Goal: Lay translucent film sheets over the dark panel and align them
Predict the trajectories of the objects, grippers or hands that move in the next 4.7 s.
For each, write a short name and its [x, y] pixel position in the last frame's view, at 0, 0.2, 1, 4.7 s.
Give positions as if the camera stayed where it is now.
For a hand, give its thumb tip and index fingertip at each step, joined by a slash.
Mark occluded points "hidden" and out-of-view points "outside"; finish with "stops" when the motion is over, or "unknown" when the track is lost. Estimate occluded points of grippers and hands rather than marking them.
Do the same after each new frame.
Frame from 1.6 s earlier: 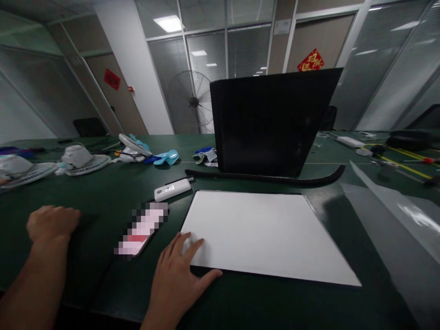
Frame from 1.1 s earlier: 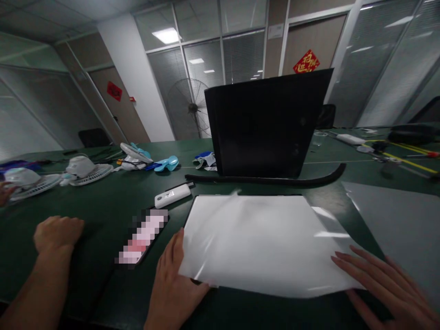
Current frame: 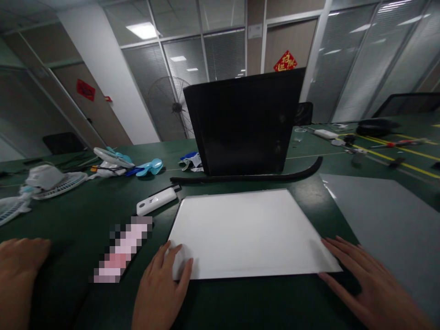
frosted translucent film sheet: [388, 225] [388, 225] [388, 225] [243, 244]
left hand: [186, 261]/[181, 248] [188, 262]/[184, 246] [188, 263]/[189, 251] [176, 271]/[178, 247]
right hand: [326, 277]/[326, 244] [324, 277]/[322, 244] [327, 278]/[320, 246] [334, 287]/[314, 268]

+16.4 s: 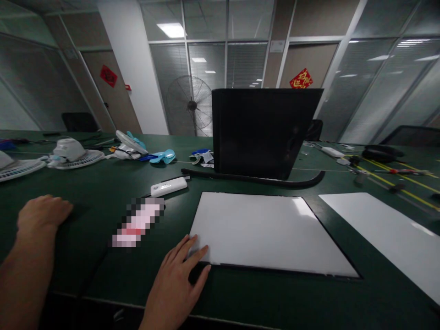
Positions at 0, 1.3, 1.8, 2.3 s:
glossy white film sheet: [388, 234] [272, 250] [269, 230] [268, 231]
left hand: [203, 265]/[208, 249] [200, 260]/[183, 231] [207, 267]/[209, 246] [206, 267]/[213, 244]

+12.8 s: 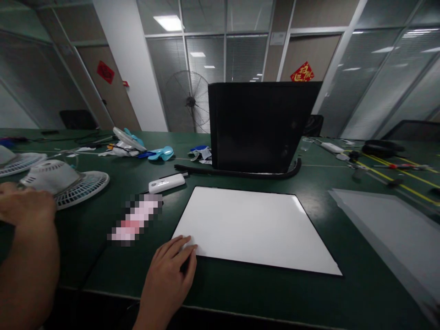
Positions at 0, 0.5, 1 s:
glossy translucent film sheet: [395, 234] [328, 231] [285, 229]
left hand: [192, 253]/[198, 248] [192, 253]/[197, 248] [186, 248]/[174, 222]

